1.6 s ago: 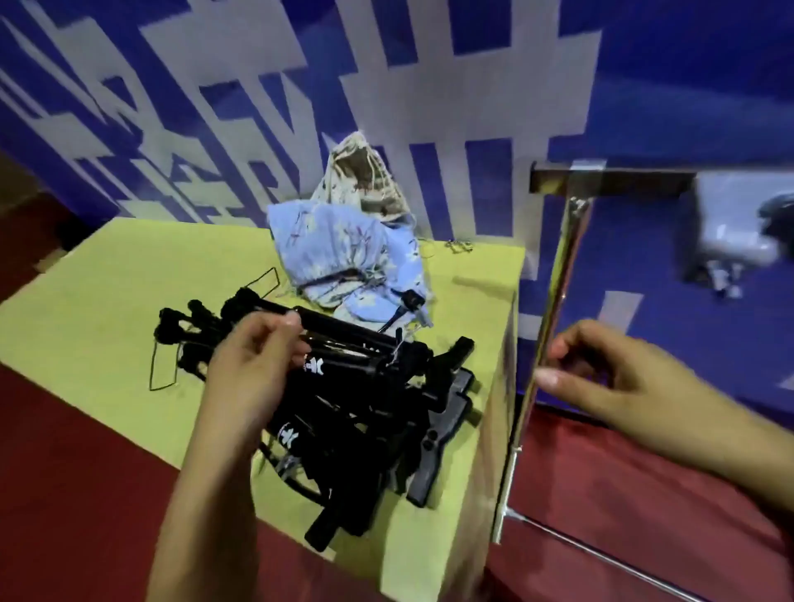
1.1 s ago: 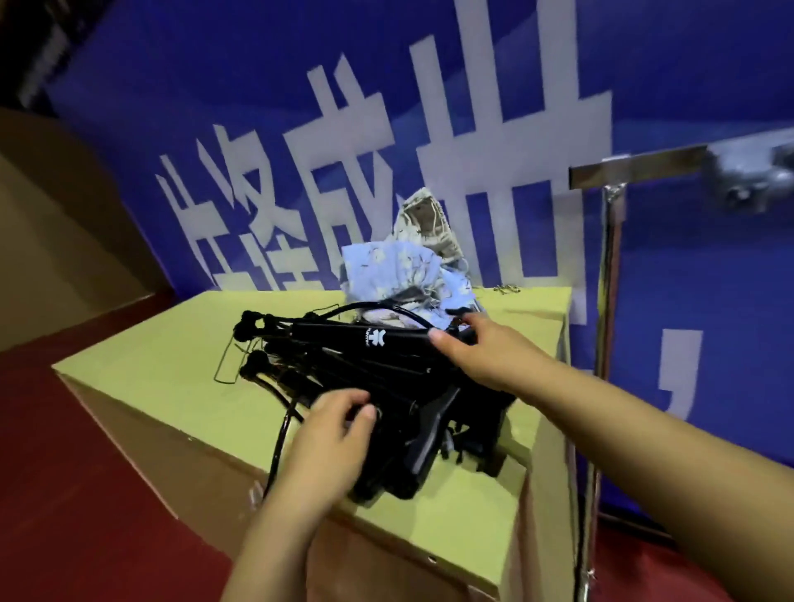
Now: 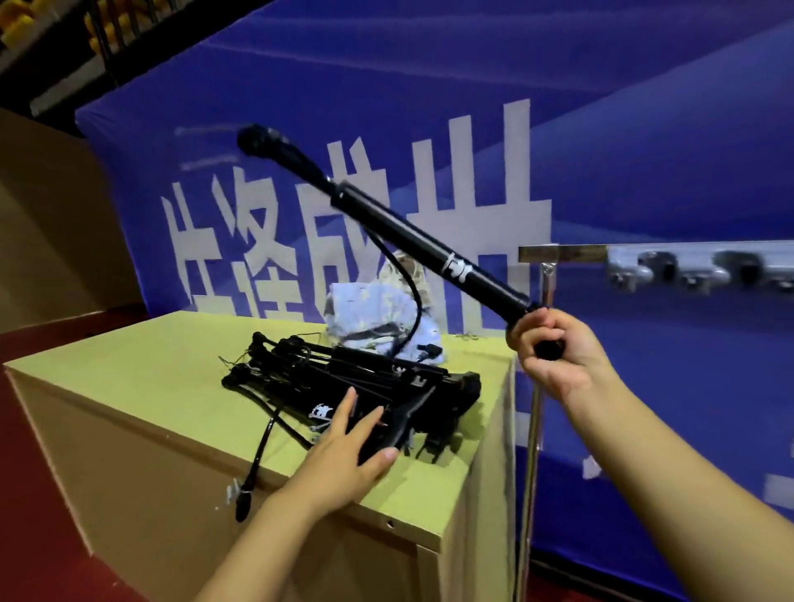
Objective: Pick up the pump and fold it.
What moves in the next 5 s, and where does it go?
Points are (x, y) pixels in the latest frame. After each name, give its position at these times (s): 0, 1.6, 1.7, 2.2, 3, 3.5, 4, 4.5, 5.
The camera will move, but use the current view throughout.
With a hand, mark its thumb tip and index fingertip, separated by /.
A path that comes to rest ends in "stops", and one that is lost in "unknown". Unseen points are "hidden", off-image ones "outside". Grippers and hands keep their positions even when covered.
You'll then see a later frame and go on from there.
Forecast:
black hand pump with hose: (416, 245) (743, 311) (743, 313) (744, 311) (723, 326) (663, 344) (616, 330) (606, 327) (637, 359)
left hand: (397, 449)/(385, 403) (525, 119)/(578, 104) (525, 135)/(576, 116) (626, 224)/(568, 142) (717, 282)/(625, 241) (687, 340)/(684, 335) (640, 328)/(632, 334) (617, 330)/(625, 327) (619, 337)/(628, 338)
right hand: (538, 334)/(524, 303) outside outside outside outside outside/(747, 394) (770, 427)/(789, 468) (783, 450)/(759, 473) outside

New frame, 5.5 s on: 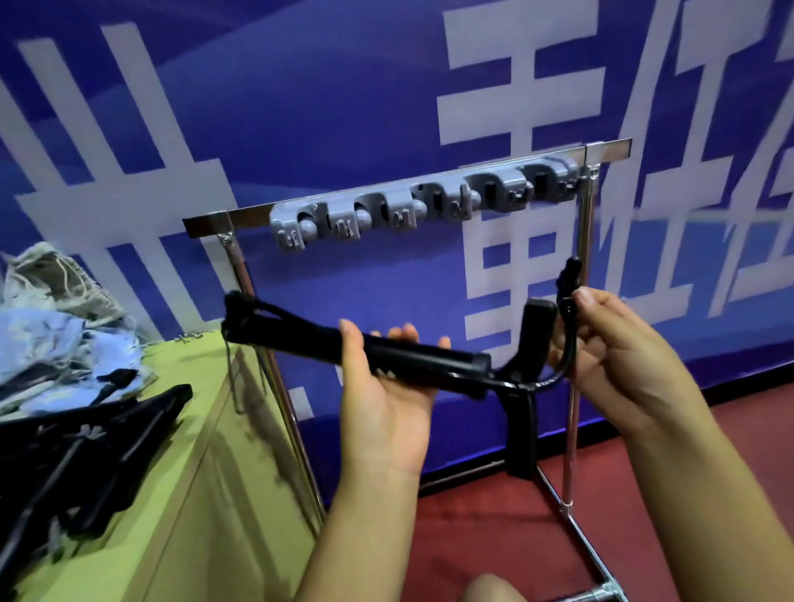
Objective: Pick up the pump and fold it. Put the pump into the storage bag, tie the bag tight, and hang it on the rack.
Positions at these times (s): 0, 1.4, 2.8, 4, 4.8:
black hand pump with hose: (385, 357) (386, 496) (353, 397) (344, 415) (364, 535)
left hand: (358, 318)/(386, 329) (354, 332)/(363, 303) (190, 329)/(195, 326) (135, 243)/(140, 244) (270, 391)/(250, 370)
right hand: (576, 292)/(569, 292) (346, 401)/(364, 413) (329, 334)/(330, 340) (310, 333)/(307, 345) (286, 364)/(283, 391)

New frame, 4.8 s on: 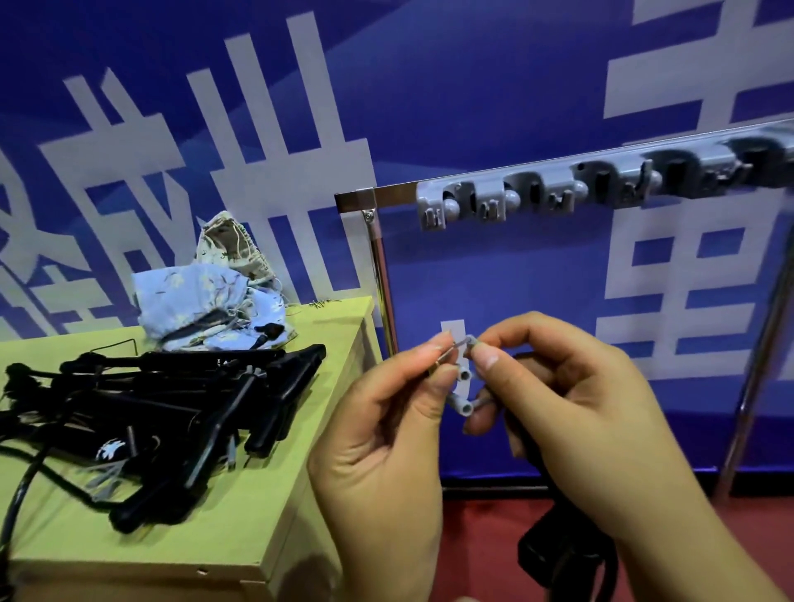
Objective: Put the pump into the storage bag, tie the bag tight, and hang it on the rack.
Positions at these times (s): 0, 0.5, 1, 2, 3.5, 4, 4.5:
black hand pump with hose: (564, 546) (562, 557) (567, 562) (490, 412) (419, 307) (479, 247) (577, 263)
blue floral drawstring bag: (192, 302) (192, 302) (192, 302) hidden (167, 241) (263, 305) (539, 488)
left hand: (462, 370)/(450, 346) (458, 358)/(450, 328) (445, 374)/(442, 325) (534, 373)/(509, 370) (184, 109)/(164, 113) unknown
right hand: (471, 344)/(471, 372) (459, 357)/(455, 378) (449, 369)/(441, 383) (582, 301)/(580, 310) (391, 329)/(397, 322) (427, 287)/(416, 269) (529, 280)/(475, 275)

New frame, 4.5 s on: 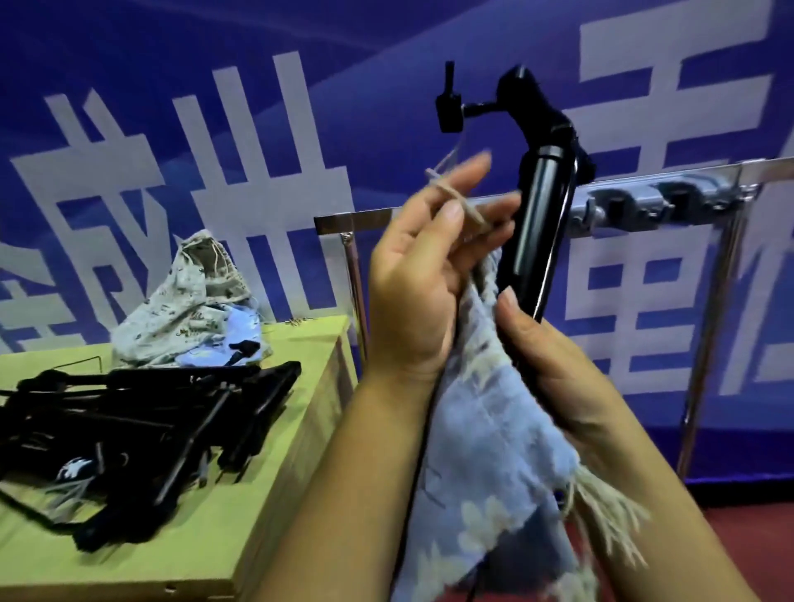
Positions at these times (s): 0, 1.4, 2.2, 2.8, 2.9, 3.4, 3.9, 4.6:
black hand pump with hose: (524, 285) (624, 321) (654, 261) (634, 287) (667, 279) (712, 299) (630, 317) (532, 432)
blue floral drawstring bag: (490, 478) (458, 465) (502, 501) (480, 523) (483, 533) (512, 549) (507, 533) (521, 531)
left hand: (459, 217)/(487, 177) (380, 407)/(365, 394) (467, 406)/(507, 434) (448, 419)/(484, 448) (454, 435)/(482, 455) (469, 443)/(503, 464) (476, 434)/(499, 432) (501, 399)/(519, 406)
right hand: (482, 299)/(441, 295) (576, 372)/(597, 354) (606, 252)/(639, 229) (566, 338)/(570, 306) (587, 320)/(605, 283) (627, 306)/(660, 267) (551, 358)/(543, 338) (494, 395)/(511, 359)

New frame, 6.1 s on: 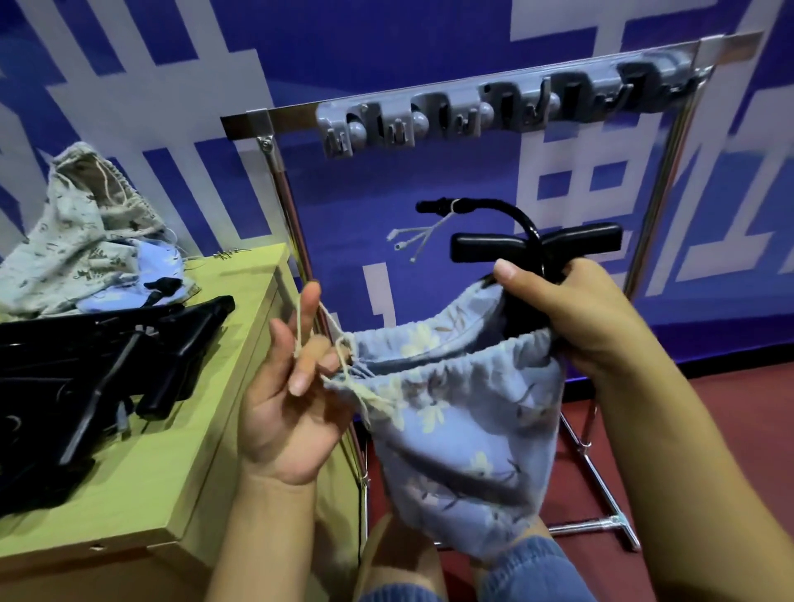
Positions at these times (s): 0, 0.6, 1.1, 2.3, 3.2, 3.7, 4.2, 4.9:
black hand pump with hose: (527, 317) (446, 364) (401, 346) (375, 343) (334, 343) (373, 316) (440, 340) (417, 329)
blue floral drawstring bag: (462, 428) (457, 463) (443, 459) (438, 439) (420, 438) (439, 412) (457, 438) (458, 426)
left hand: (285, 314)/(329, 288) (470, 364)/(445, 356) (440, 342)/(415, 323) (420, 355)/(402, 344) (373, 379)/(347, 339) (222, 336)/(257, 296) (320, 292)/(226, 216) (183, 251)/(222, 256)
right hand: (495, 264)/(498, 276) (520, 213)/(399, 307) (431, 341)/(456, 330) (487, 285)/(480, 295) (554, 246)/(542, 268) (568, 254)/(525, 237) (500, 276)/(527, 231) (553, 211)/(533, 228)

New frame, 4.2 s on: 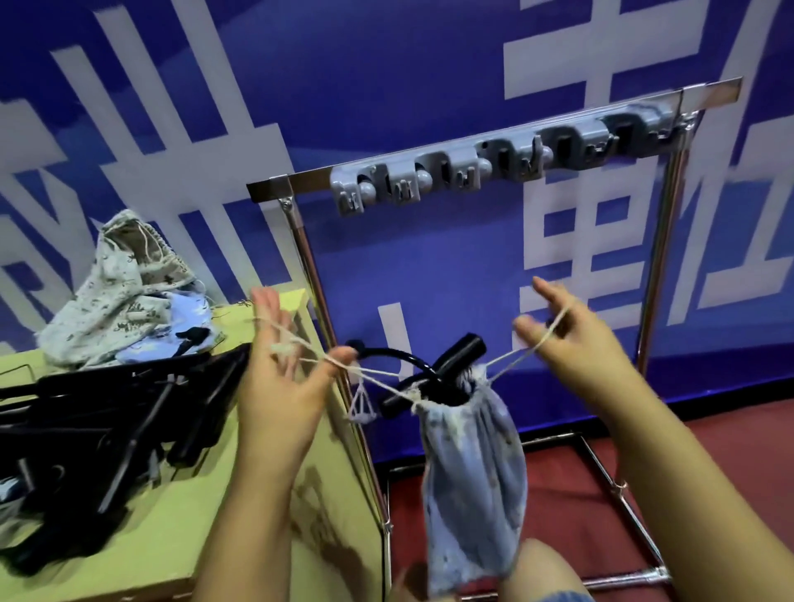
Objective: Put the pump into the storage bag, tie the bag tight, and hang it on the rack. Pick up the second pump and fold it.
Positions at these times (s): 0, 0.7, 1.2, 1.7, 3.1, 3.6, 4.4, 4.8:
black hand pump with hose: (443, 391) (421, 385) (346, 411) (343, 369) (215, 363) stops
blue floral drawstring bag: (471, 484) (470, 472) (392, 432) (379, 404) (331, 433) stops
left hand: (335, 343)/(251, 279) (214, 315)/(247, 317) (361, 196)/(338, 222) (341, 223)/(327, 244) (5, 503)/(32, 486) outside outside outside
right hand: (505, 321)/(529, 275) (551, 257)/(534, 273) (331, 244)/(308, 261) (368, 222)/(376, 234) (166, 403)/(30, 367) (99, 440)/(100, 416) (126, 317)/(130, 327) (141, 302)/(142, 310)

